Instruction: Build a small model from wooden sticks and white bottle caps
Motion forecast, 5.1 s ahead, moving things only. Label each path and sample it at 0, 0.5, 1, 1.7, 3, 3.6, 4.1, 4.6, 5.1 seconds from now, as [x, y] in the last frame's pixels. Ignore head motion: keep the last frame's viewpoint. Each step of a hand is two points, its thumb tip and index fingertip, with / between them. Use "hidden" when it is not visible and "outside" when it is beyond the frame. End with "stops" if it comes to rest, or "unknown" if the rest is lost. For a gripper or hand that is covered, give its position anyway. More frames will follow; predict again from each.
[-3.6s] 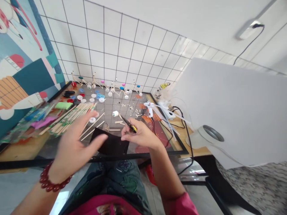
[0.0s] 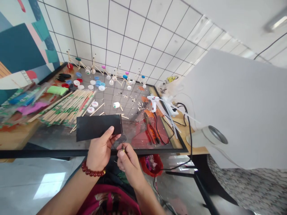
black rectangular sheet: [99, 127] [101, 128] [101, 129] [102, 126] [103, 91] [104, 92] stops
yellow and black snips: [124, 147] [125, 152] [126, 156] [127, 153] [123, 109] stops
left hand: [115, 126]/[114, 128] [116, 130]/[116, 133] [115, 131]/[116, 132] [117, 126]/[117, 126] [117, 91]/[115, 94] [118, 93]/[116, 96] [117, 93]/[116, 96] [119, 92]/[115, 95] [118, 94]/[117, 97]
right hand: [119, 152]/[115, 150] [126, 144]/[119, 148] [126, 149]/[120, 154] [127, 144]/[121, 149] [124, 100]/[119, 107] stops

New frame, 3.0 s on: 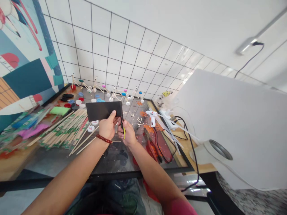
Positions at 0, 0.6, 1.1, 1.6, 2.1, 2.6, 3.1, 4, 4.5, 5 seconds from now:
black rectangular sheet: [104, 110] [105, 112] [105, 112] [106, 112] [106, 113] [108, 112] stops
left hand: [117, 110]/[115, 113] [118, 111]/[116, 115] [117, 112]/[116, 115] [119, 111]/[115, 114] [118, 113]/[117, 116] [120, 113]/[117, 116] stops

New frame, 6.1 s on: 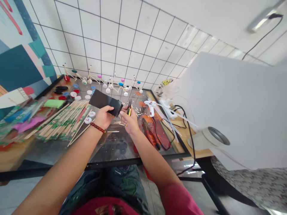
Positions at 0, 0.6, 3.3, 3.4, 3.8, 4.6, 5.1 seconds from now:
black rectangular sheet: [105, 102] [98, 96] [55, 100] stops
yellow and black snips: [130, 108] [134, 108] hidden hidden [118, 115] [116, 115] [113, 120]
narrow black strip: [120, 109] [124, 109] [113, 110] [109, 108] [104, 113] [105, 118] [105, 115]
left hand: [113, 108]/[113, 104] [109, 104]/[107, 102] [114, 113]/[111, 115] [111, 111]/[107, 113] [106, 115]/[104, 114] [110, 117]/[108, 119] [107, 115]/[106, 115]

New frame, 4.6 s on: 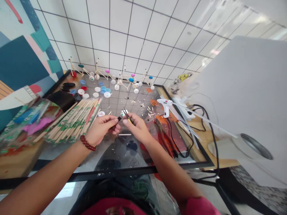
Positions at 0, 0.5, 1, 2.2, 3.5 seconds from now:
yellow and black snips: [129, 118] [125, 123] [124, 122] [125, 121] hidden
left hand: [123, 120]/[120, 122] [119, 118]/[117, 117] [119, 118]/[118, 117] [120, 117]/[116, 117] [122, 120]/[120, 119]
right hand: [123, 121]/[123, 121] [120, 125]/[118, 123] stops

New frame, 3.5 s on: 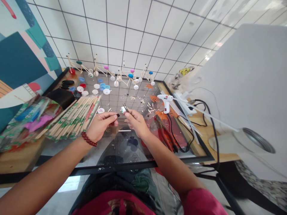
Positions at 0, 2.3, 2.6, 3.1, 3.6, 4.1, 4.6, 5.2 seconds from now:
yellow and black snips: hidden [122, 118] [124, 122] [124, 123] [124, 124] [124, 123] [126, 117] [126, 116]
narrow black strip: [117, 116] [109, 109] [110, 111] [111, 111] [111, 111] [111, 111] [113, 113] [116, 114]
left hand: [121, 117]/[119, 116] [115, 113]/[110, 116] [117, 114]/[111, 116] [117, 115]/[112, 117] [117, 115]/[112, 117] [118, 115]/[111, 117] [120, 118]/[115, 119] [121, 119]/[116, 121]

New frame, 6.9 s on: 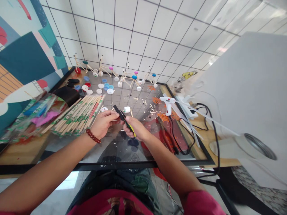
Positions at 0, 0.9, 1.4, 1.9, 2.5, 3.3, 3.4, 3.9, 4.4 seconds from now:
yellow and black snips: [128, 124] [126, 124] [126, 123] [125, 122] [129, 113] [133, 112] stops
right hand: [123, 115]/[121, 123] [122, 117]/[122, 125] [122, 116]/[122, 125] [121, 116]/[123, 125] [122, 116]/[125, 119] [125, 114]/[128, 118] [123, 116]/[126, 118] [125, 118]/[128, 119] [127, 114]/[128, 120]

